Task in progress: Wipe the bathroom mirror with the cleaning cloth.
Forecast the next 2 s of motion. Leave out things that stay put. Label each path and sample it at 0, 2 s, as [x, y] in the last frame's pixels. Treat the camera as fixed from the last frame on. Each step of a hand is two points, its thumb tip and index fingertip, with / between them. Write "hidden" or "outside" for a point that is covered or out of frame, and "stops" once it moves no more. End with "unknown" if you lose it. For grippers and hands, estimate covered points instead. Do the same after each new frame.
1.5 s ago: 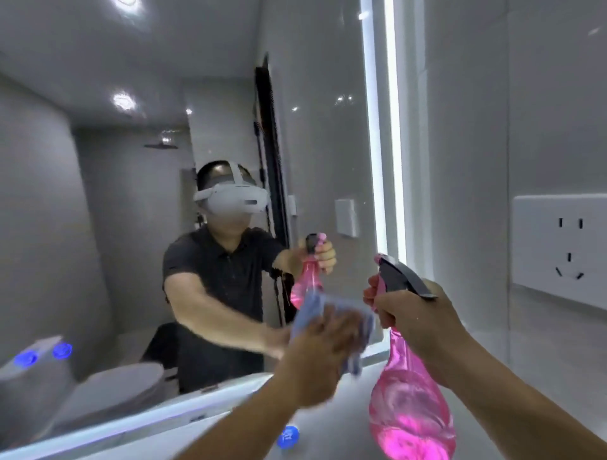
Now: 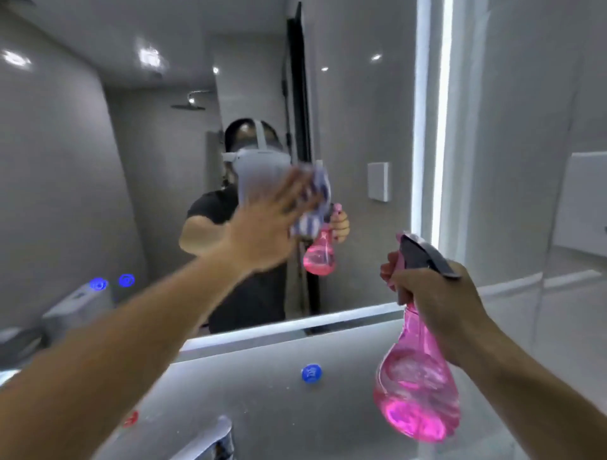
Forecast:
blue and white striped cloth: [302, 201] outside
pink spray bottle: [416, 351] outside
left hand: [290, 227]/[311, 189] outside
right hand: [398, 293]/[385, 277] outside

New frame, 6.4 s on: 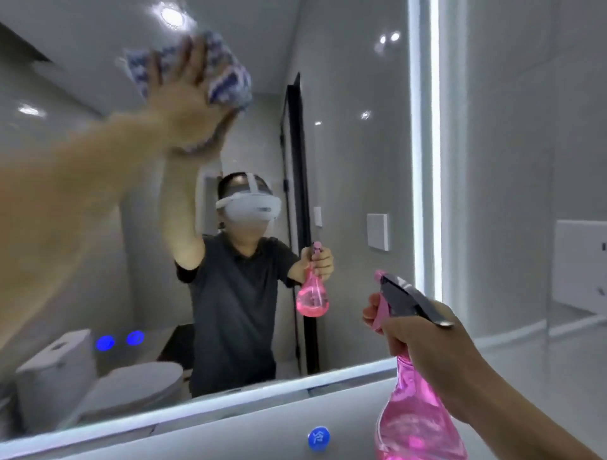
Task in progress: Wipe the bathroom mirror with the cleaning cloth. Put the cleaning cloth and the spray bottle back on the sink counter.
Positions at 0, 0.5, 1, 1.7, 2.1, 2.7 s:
blue and white striped cloth: hidden hidden [386, 114] outside outside outside
pink spray bottle: [414, 394] [449, 401] [479, 386] outside outside outside
right hand: [392, 349]/[385, 331] [426, 351]/[408, 331] [446, 333]/[440, 323] outside outside outside

